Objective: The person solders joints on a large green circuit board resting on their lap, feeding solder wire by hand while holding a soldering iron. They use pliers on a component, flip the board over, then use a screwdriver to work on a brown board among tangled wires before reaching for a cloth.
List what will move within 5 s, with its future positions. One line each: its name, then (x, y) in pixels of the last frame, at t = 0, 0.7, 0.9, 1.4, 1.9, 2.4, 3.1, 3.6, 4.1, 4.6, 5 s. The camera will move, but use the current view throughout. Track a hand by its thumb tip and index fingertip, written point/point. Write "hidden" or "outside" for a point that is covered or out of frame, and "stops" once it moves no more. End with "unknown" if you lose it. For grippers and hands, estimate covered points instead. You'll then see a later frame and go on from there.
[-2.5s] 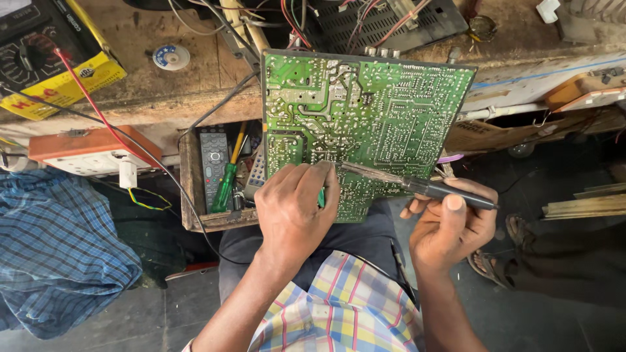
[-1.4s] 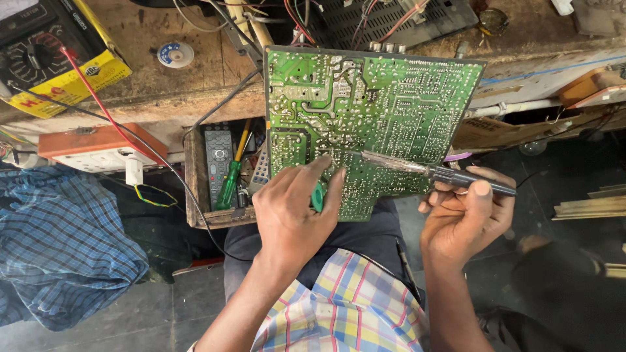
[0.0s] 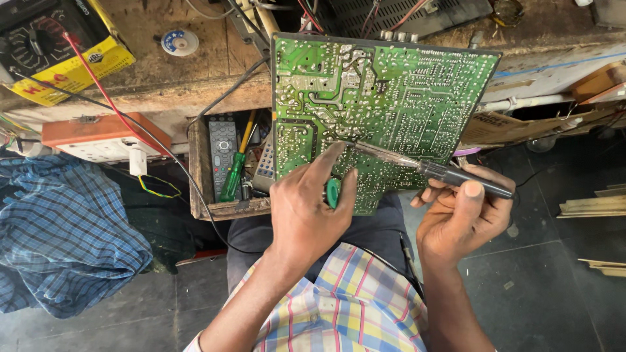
black-handled soldering iron: (430, 169) (433, 171) (432, 171) (437, 178) (433, 181) (426, 185) (426, 173) (420, 168) (427, 166) (457, 160) (432, 157)
green solder wire spool: (332, 193) (305, 191) (297, 189) (230, 183) (185, 163) (187, 165) (202, 164) (202, 162) (201, 163) (199, 163) (269, 176)
left hand: (352, 172)/(340, 142) (331, 169)/(317, 135) (323, 168)/(308, 135) (260, 160)/(247, 140) (205, 140)/(192, 139) (207, 147)/(191, 140) (226, 146)/(213, 147) (226, 145)/(215, 144) (225, 144)/(214, 143) (230, 163)/(224, 151) (292, 163)/(282, 148)
right hand: (472, 183)/(470, 172) (476, 186)/(471, 175) (476, 184)/(470, 173) (482, 196)/(477, 183) (474, 201)/(473, 186) (467, 203)/(464, 189) (469, 191)/(466, 178) (465, 184)/(461, 173) (472, 183)/(468, 169) (509, 181)/(505, 169) (482, 167)/(473, 158)

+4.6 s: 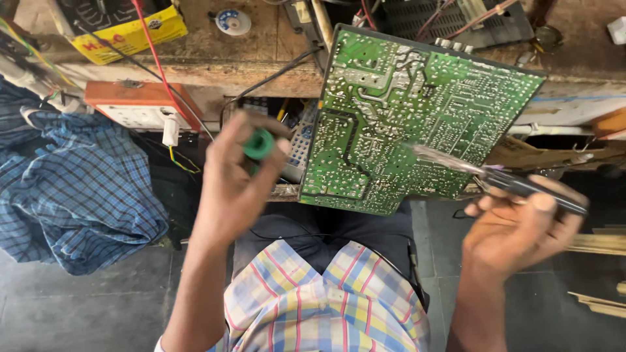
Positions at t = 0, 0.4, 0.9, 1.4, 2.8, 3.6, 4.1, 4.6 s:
black-handled soldering iron: (492, 176) (471, 170) (462, 167) (462, 166) hidden hidden hidden hidden
green solder wire spool: (257, 145) (319, 167) (323, 165) (324, 164) (211, 53) (205, 51) stops
left hand: (284, 149)/(281, 137) (343, 157)/(336, 141) (345, 157)/(338, 139) (347, 157)/(338, 139) (236, 62)/(224, 26) (332, 160)/(335, 130) (425, 345)/(446, 325) outside/(439, 339)
right hand: (543, 201)/(538, 190) (521, 184)/(510, 176) (510, 180)/(501, 173) (510, 179)/(499, 172) outside unknown

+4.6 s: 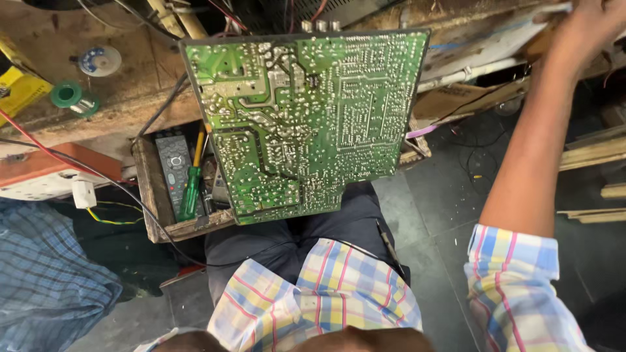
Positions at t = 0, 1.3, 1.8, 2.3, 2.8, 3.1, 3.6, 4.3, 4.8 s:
green-handled pliers: hidden hidden (424, 102) (389, 211) (329, 263) (330, 258) (318, 262) (316, 260) (311, 216)
left hand: outside/(378, 344) (260, 262)/(253, 241) (261, 263)/(255, 242) (321, 261)/(314, 225) (334, 268)/(325, 252) (332, 259)/(327, 245) (326, 250)/(320, 230) (319, 247)/(314, 229) (286, 182)/(277, 169)
right hand: outside (402, 98)/(394, 87) (439, 93)/(438, 93) (388, 226)/(396, 193) (311, 281)/(307, 270) (315, 272)/(310, 276) (301, 278)/(300, 280) (306, 279)/(296, 273) (313, 223)/(287, 217)

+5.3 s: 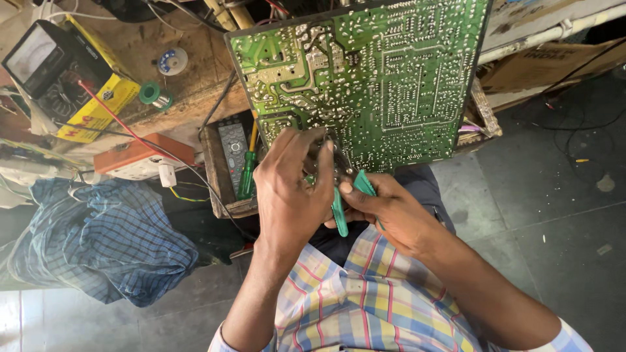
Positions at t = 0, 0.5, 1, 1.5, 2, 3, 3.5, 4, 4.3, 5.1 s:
green-handled pliers: (348, 184) (351, 182) (353, 181) (354, 180) (356, 179) (349, 206) (339, 209) (341, 186) (341, 185) (344, 181)
left hand: (326, 147)/(322, 133) (326, 136)/(321, 135) (326, 135)/(320, 134) (324, 136)/(320, 136) (324, 138)/(320, 136) (280, 180)/(274, 167) (322, 188)/(319, 185) (308, 141)/(306, 124) (316, 139)/(316, 125) (323, 132)/(318, 123)
right hand: (345, 185)/(330, 196) (347, 183)/(335, 199) (347, 179)/(342, 193) (348, 179)/(342, 191) (343, 184)/(349, 198) (334, 226)/(326, 222) (340, 239)/(323, 217) (339, 202)/(322, 199) (334, 196)/(323, 196) (343, 180)/(326, 191)

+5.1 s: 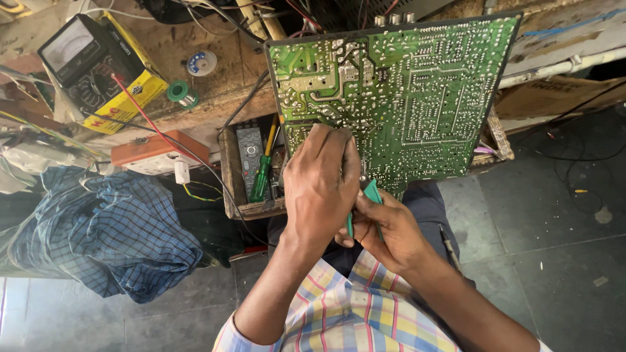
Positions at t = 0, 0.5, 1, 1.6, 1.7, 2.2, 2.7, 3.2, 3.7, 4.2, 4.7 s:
black-handled soldering iron: hidden hidden hidden hidden hidden hidden hidden hidden hidden outside (407, 157)
green solder wire spool: (181, 94) (181, 94) (181, 94) (181, 94) (181, 94) (181, 94) (161, 109) (237, 153) (241, 159) (303, 209) (323, 231)
green-handled pliers: (364, 193) (370, 190) (370, 201) (514, 122) hidden hidden hidden hidden hidden hidden hidden
left hand: (351, 142)/(348, 134) (350, 142)/(347, 131) (325, 151)/(317, 150) (223, 165)/(217, 162) (231, 167)/(229, 163) (196, 112)/(149, 92) (176, 111)/(151, 104) (253, 148)/(246, 141) (258, 153)/(259, 146) (327, 219)/(323, 216) (347, 245)/(345, 233)
right hand: (363, 191)/(345, 201) (365, 190)/(352, 202) (372, 210)/(361, 224) (485, 127)/(495, 102) (485, 133)/(490, 110) (498, 118)/(501, 97) outside outside outside outside (404, 201)/(439, 185)

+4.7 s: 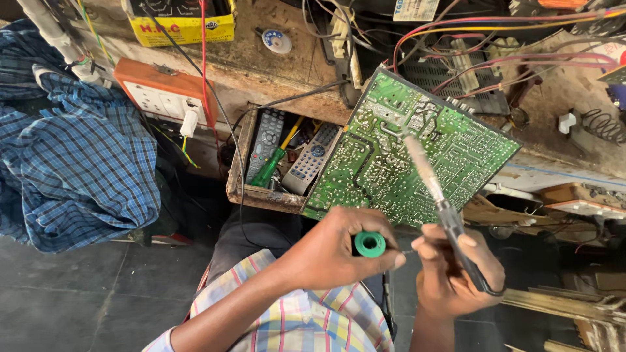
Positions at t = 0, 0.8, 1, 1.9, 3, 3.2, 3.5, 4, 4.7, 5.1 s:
black-handled soldering iron: (446, 211) (424, 182) (429, 174) (425, 160) (419, 159) (419, 159) (420, 160) (420, 158) (418, 162) (423, 164)
green solder wire spool: (369, 244) (332, 209) (322, 197) (275, 153) stops
left hand: (400, 263)/(393, 253) (361, 225)/(354, 218) (345, 209)/(336, 204) (298, 153)/(294, 155) (297, 153)/(295, 158) (296, 152)/(294, 157) (298, 153)/(294, 157) (298, 153)/(295, 156) (301, 153)/(298, 155) (303, 152)/(298, 157)
right hand: (427, 243)/(470, 240) (401, 215)/(443, 204) (421, 207)/(451, 196) (470, 169)/(463, 164) (463, 165)/(454, 163) (461, 164)/(454, 163) (461, 165)/(455, 164) (461, 163)/(454, 162) (458, 169)/(454, 167) (461, 173)/(457, 170)

